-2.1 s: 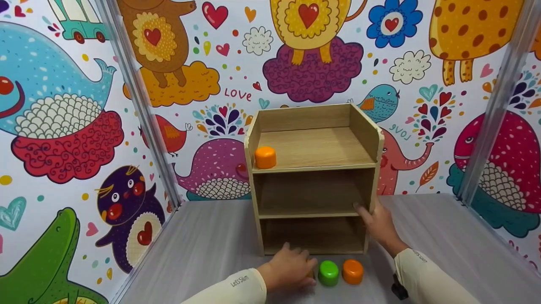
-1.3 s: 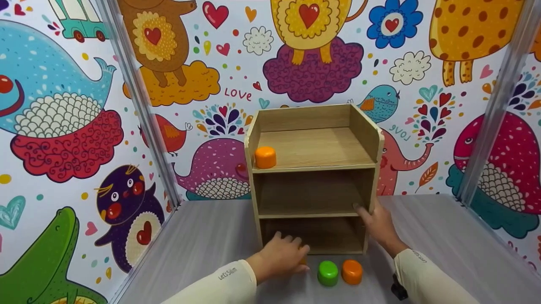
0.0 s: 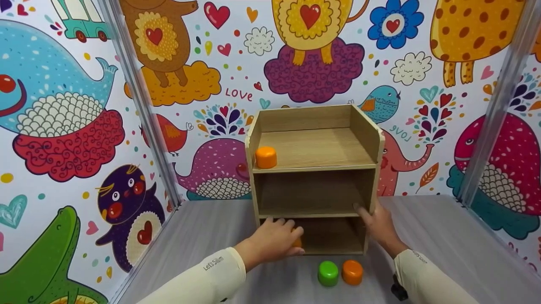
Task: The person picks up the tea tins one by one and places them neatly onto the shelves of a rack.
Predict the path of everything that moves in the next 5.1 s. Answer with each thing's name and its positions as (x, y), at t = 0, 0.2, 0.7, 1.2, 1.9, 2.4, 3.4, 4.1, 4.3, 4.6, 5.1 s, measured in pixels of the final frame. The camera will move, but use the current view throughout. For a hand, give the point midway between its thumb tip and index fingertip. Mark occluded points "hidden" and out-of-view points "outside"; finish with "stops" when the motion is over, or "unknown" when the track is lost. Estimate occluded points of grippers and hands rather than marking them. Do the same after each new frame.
orange tea tin: (295, 241) (295, 241) (294, 236) (295, 229) (297, 220) (296, 209) (296, 193) (296, 181) (296, 177) (294, 164) (292, 149)
left hand: (301, 248) (300, 246) (301, 241) (301, 235) (304, 225) (303, 214) (303, 198) (303, 186) (304, 182) (301, 169) (299, 153)

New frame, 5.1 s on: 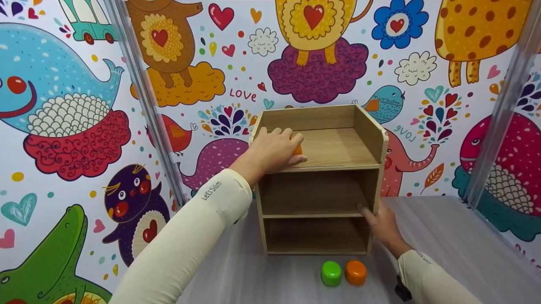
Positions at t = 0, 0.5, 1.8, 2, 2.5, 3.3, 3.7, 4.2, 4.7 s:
left hand: (302, 153) (304, 151) (309, 156) (309, 156) (308, 155) (328, 161) (336, 180) (337, 205) (333, 224)

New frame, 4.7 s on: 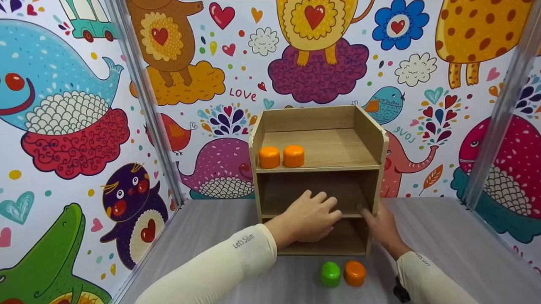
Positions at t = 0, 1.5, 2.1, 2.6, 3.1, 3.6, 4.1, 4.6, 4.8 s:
green tea tin: (330, 274) (330, 274) (330, 274) (331, 273) (331, 273) (331, 273) (330, 272) (330, 267) (328, 262)
left hand: (333, 225) (338, 273) (338, 281) (339, 283) (342, 284) (343, 283) (341, 285) (338, 279) (337, 273)

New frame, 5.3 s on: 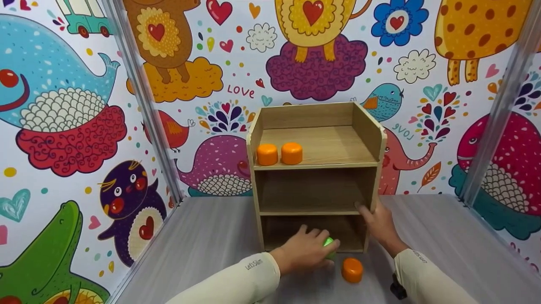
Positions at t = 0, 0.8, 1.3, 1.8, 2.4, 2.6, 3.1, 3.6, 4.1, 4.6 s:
green tea tin: (328, 248) (335, 231) (339, 214) (338, 196) (335, 180) (335, 177) (331, 167) (324, 156) (320, 152) (318, 150)
left hand: (336, 258) (344, 241) (348, 222) (346, 204) (344, 189) (344, 185) (342, 174) (335, 163) (330, 158) (328, 157)

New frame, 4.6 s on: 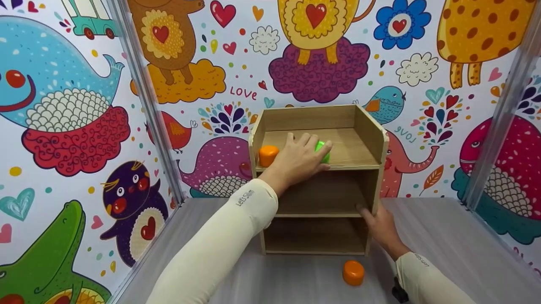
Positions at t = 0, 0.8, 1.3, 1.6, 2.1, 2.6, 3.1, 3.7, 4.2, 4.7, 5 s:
left hand: (330, 159) (332, 159) (331, 158) (330, 158) (330, 158) (331, 157) (341, 163) (357, 196) (356, 216) (355, 239) (355, 248)

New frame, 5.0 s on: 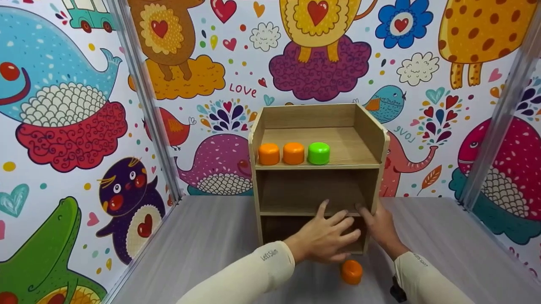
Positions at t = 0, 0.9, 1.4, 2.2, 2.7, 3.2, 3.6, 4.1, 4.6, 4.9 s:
orange tea tin: (352, 272) (352, 272) (352, 272) (353, 272) (352, 271) (353, 272) (352, 269) (352, 260) (354, 253) (356, 250)
left hand: (354, 247) (358, 274) (361, 279) (361, 281) (359, 280) (361, 281) (360, 279) (359, 269) (361, 263) (362, 259)

